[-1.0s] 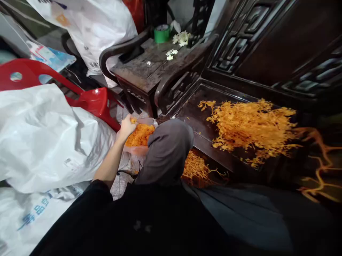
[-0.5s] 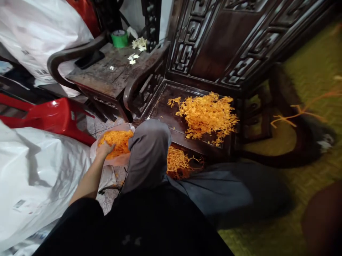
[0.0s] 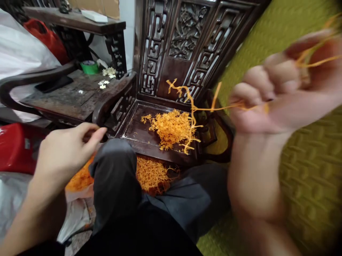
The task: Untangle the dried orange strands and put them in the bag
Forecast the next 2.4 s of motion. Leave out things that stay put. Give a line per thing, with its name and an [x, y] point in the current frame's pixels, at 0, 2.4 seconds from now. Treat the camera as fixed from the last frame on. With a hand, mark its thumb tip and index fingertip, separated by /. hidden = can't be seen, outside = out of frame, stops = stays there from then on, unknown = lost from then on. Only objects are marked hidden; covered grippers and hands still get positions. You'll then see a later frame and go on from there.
left hand: [104, 134]/[98, 132] [159, 141]/[161, 139]
right hand: [308, 42]/[244, 48] [161, 161]/[158, 158]

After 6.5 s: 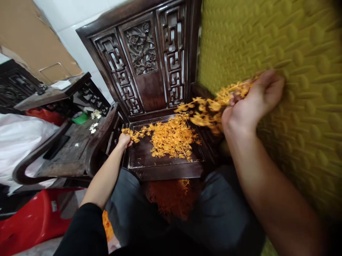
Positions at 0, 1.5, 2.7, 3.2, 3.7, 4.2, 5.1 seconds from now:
orange branching sprig: [134, 134] [152, 140] [155, 141] [151, 138] [149, 138] [149, 140] [146, 140]
left hand: [137, 130]/[137, 131] [154, 135]/[149, 137] [156, 134]/[149, 132] [149, 127]/[144, 127] [141, 129]/[137, 128] [142, 129]/[139, 129] [135, 127]/[133, 128]

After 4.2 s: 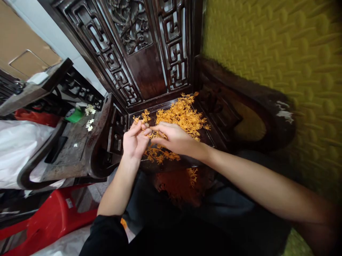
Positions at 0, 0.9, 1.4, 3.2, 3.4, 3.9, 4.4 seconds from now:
orange branching sprig: [152, 134] [147, 134] [156, 132] [154, 128] [162, 126] [160, 133] [162, 130]
left hand: [141, 122]/[137, 122] [133, 121]/[130, 122] [156, 133]/[150, 119] unknown
right hand: [155, 134]/[153, 131] [180, 111]/[171, 105] [159, 132]/[155, 133] [164, 112]/[169, 122] [167, 111]/[170, 118] [199, 81]/[198, 92] [163, 117]/[164, 120]

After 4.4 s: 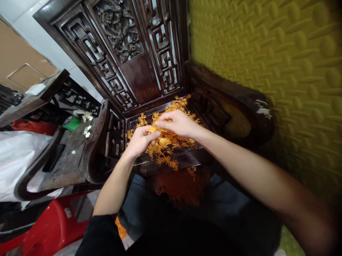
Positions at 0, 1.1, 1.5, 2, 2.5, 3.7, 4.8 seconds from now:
orange branching sprig: [156, 132] [152, 130] [152, 128] [151, 125] [149, 130] [133, 132] [155, 123]
left hand: [161, 130]/[155, 137] [153, 127]/[149, 131] [157, 126]/[152, 129] [155, 126]/[147, 125] [153, 126]/[146, 127] [121, 118]/[117, 121] [159, 138]/[153, 120]
right hand: [156, 120]/[158, 123] [173, 106]/[168, 105] [182, 95]/[180, 102] [156, 129]/[152, 119] [167, 107]/[169, 112] [194, 90]/[189, 90] [175, 116]/[167, 112]

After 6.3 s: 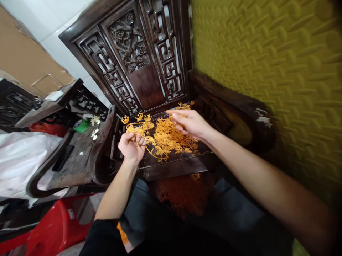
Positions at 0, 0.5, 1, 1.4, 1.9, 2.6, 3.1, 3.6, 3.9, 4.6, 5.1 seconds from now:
orange branching sprig: [142, 132] [146, 134] [136, 133] [136, 130] [140, 130] [140, 131] [147, 132] [150, 133] [156, 137] [159, 135] [150, 140]
left hand: [134, 134]/[131, 141] [136, 134]/[133, 141] [124, 135]/[122, 142] [126, 133]/[124, 140] [130, 133]/[127, 138] [137, 134]/[134, 140] [144, 137]/[142, 140] [150, 139]/[147, 145] [163, 143]/[161, 146] [165, 141]/[161, 144] [149, 132]/[151, 135]
right hand: [173, 114]/[169, 112] [157, 130]/[158, 133] [184, 106]/[185, 110] [172, 116]/[170, 113] [153, 137]/[153, 145] [153, 139]/[152, 137] [175, 116]/[173, 111] [174, 117]/[174, 119] [157, 138]/[155, 134] [162, 131]/[165, 132] [198, 98]/[200, 100]

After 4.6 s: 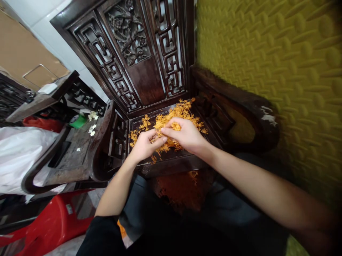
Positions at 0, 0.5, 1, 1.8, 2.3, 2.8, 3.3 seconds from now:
orange branching sprig: [159, 132] [150, 137] [156, 127] [122, 117] [152, 122] [142, 122] [137, 122]
left hand: [166, 138]/[161, 142] [149, 129]/[150, 132] [159, 133]/[161, 129] [129, 116]/[134, 125] [153, 126]/[154, 135] [150, 129]/[149, 137] [148, 129]/[147, 135]
right hand: [162, 128]/[166, 129] [201, 94]/[202, 96] [162, 123]/[166, 128] [159, 141]/[158, 143] [165, 123]/[169, 126] [175, 116]/[175, 113] [166, 126]/[171, 128]

